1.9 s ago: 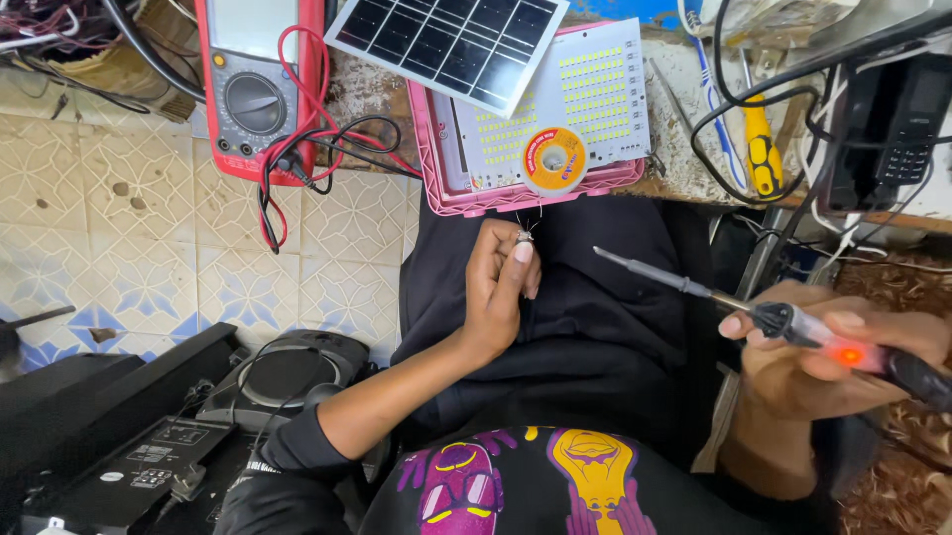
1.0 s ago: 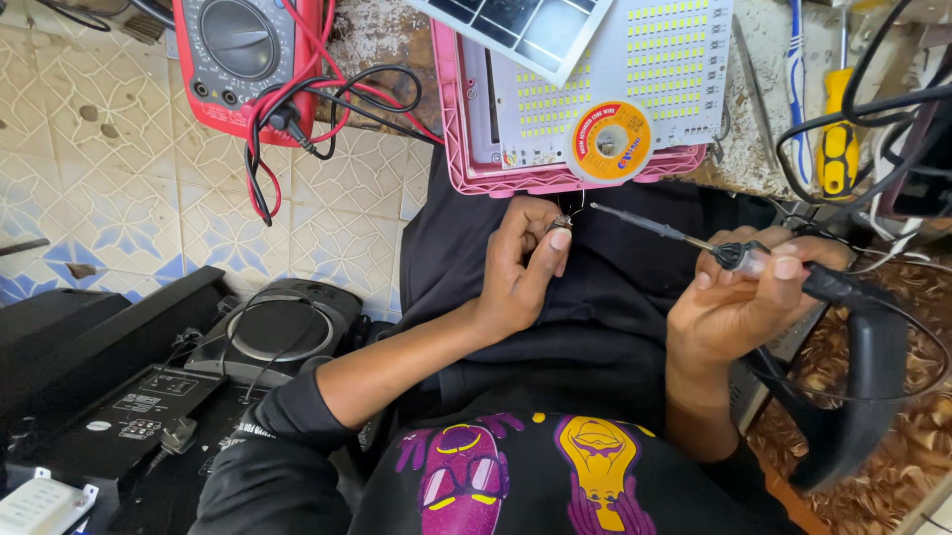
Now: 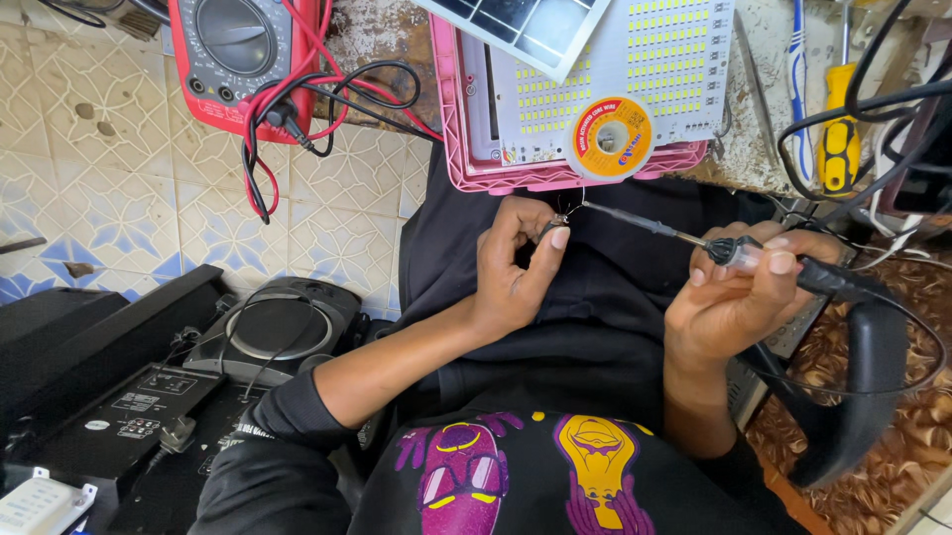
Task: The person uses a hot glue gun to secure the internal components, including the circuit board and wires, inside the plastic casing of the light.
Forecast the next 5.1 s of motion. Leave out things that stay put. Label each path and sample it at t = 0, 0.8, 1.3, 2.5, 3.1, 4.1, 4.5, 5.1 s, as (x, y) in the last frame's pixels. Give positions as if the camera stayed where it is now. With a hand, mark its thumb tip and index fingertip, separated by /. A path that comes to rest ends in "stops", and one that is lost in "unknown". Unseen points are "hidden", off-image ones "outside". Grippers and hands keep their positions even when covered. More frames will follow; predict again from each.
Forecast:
soldering iron: (735, 253) (734, 251) (733, 250) (739, 298) (703, 316) (750, 303) (754, 270) (748, 247)
left hand: (559, 241)/(552, 243) (560, 237)/(550, 241) (562, 236)/(551, 241) (561, 232)/(551, 237) (563, 234)/(552, 242) (572, 245)/(565, 251) (571, 236)/(568, 238) (562, 227)/(566, 216)
right hand: (779, 264)/(775, 262) (780, 262)/(775, 257) (775, 264)/(781, 258) (797, 336)/(784, 314) (737, 367)/(764, 345) (804, 340)/(789, 316) (825, 292)/(792, 278) (820, 257)/(783, 255)

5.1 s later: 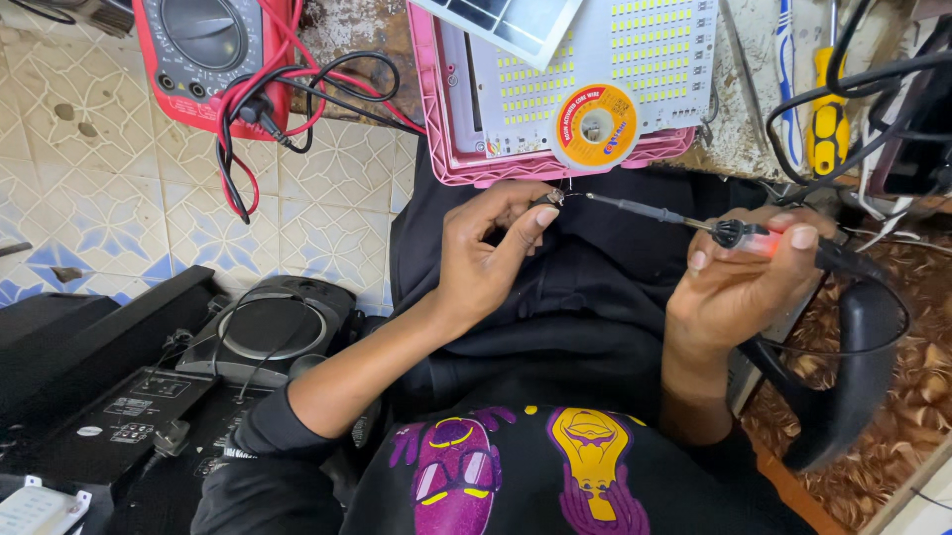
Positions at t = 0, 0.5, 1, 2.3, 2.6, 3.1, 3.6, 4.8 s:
soldering iron: (739, 235) (790, 287) (684, 281) (733, 276) (822, 301) (785, 267) (743, 234) (739, 231)
small USB connector with wire leads: (552, 198) (577, 241) (600, 301) (590, 285) (557, 228) (546, 204) stops
left hand: (551, 220)/(554, 208) (563, 260)/(581, 252) (591, 312)/(614, 297) (579, 305)/(596, 281) (557, 252)/(552, 209) (550, 230)/(541, 189) stops
right hand: (811, 244)/(774, 243) (851, 364)/(826, 304) (637, 331)/(665, 333) (722, 329)/(677, 304) (838, 377)/(851, 324) (806, 283)/(834, 292) (804, 266)/(771, 241) (806, 257)/(755, 233)

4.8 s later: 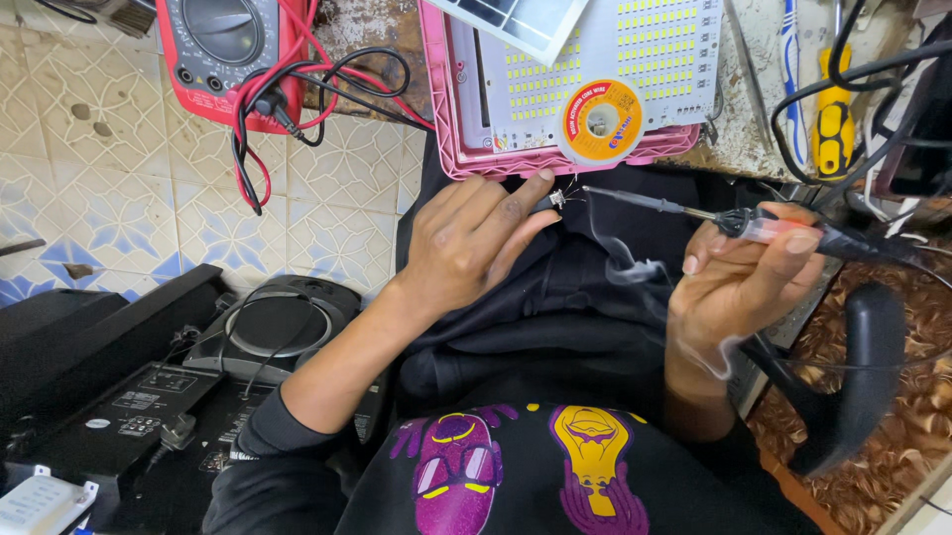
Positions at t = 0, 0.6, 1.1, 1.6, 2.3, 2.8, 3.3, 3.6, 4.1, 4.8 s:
small USB connector with wire leads: (553, 199) (563, 220) (562, 222) (562, 222) (561, 222) (549, 211) stops
left hand: (555, 227)/(548, 184) (563, 243)/(557, 200) (564, 245)/(557, 202) (565, 246)/(557, 202) (563, 247)/(558, 203) (548, 235)/(542, 196) stops
right hand: (811, 249)/(761, 226) (820, 247)/(772, 240) (818, 245)/(765, 229) (819, 246)/(767, 227) (824, 249)/(770, 224) (815, 241)/(761, 224) (807, 236)/(759, 215) stops

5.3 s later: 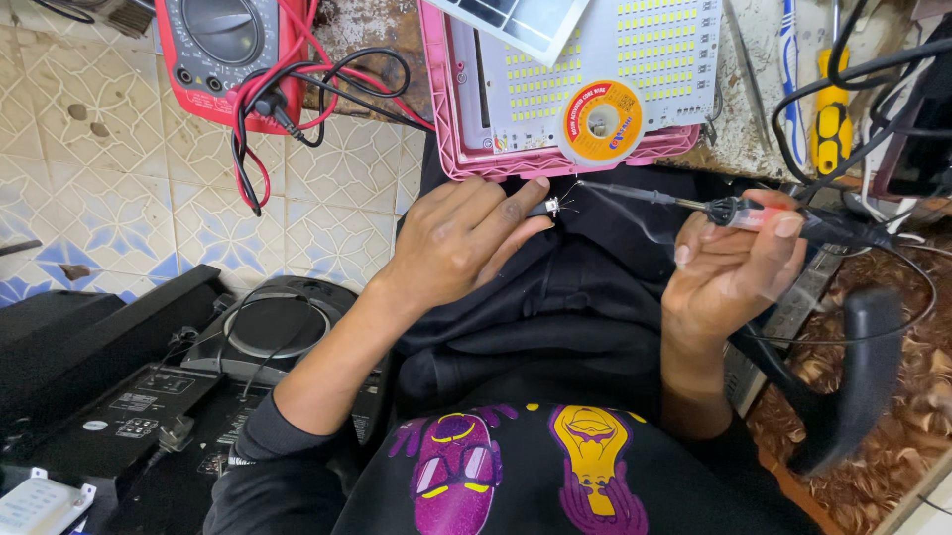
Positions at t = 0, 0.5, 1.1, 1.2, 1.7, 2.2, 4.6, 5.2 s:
soldering iron: (733, 213) (735, 214) (739, 215) (740, 215) (745, 217) (765, 227) hidden hidden
small USB connector with wire leads: (549, 207) (551, 210) (553, 212) (553, 214) (551, 215) (527, 190) (502, 212) (490, 214)
left hand: (548, 231)/(541, 190) (550, 235)/(544, 193) (551, 238)/(545, 197) (551, 238)/(546, 198) (549, 238)/(546, 198) (508, 207)/(543, 218) (484, 231)/(527, 237) (472, 238)/(511, 236)
right hand: (801, 233)/(751, 215) (801, 235)/(750, 217) (804, 238)/(756, 213) (807, 239)/(759, 215) (811, 242)/(761, 218) (829, 255)/(777, 224) unknown

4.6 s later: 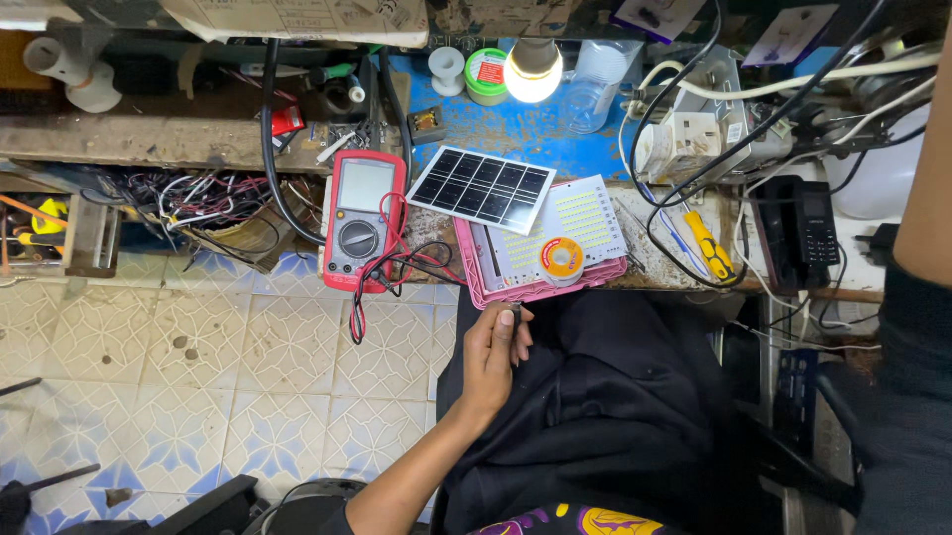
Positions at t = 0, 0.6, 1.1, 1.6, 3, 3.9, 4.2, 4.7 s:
small USB connector with wire leads: (515, 309) (507, 308) (516, 308) (520, 290) (507, 264) (501, 263) (516, 284) (517, 286)
orange solder wire spool: (561, 257) (561, 257) (561, 257) (561, 257) (656, 227) stops
white LED circuit board: (550, 232) (550, 232) (550, 232) (550, 232) (550, 232) (568, 229) (578, 247) (582, 246)
left hand: (505, 319)/(533, 325) (498, 320)/(523, 324) (507, 319)/(533, 321) (515, 298)/(533, 314) (500, 267)/(523, 287) (494, 268)/(517, 287) (508, 288)/(531, 305) (509, 292)/(535, 308)

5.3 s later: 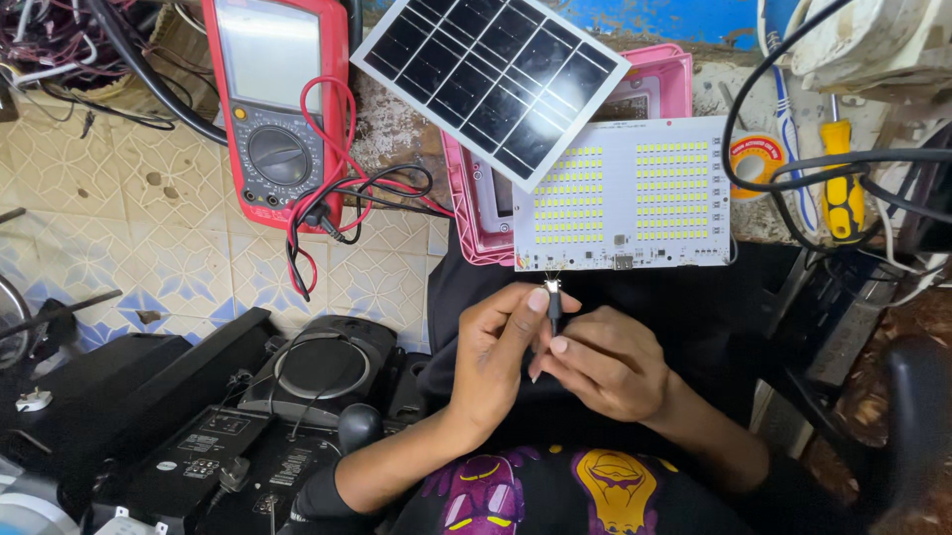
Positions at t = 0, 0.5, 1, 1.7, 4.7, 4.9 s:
small USB connector with wire leads: (553, 290) (561, 276) (554, 269) (555, 271) (523, 286) hidden
left hand: (542, 303)/(574, 310) (562, 300)/(580, 302) (563, 293)/(568, 311) (563, 286)/(565, 310) (537, 308)/(553, 328) (532, 322)/(543, 347)
right hand: (546, 365)/(555, 347) (555, 342)/(552, 336) (551, 328)/(549, 326) (551, 331)/(551, 333) unknown

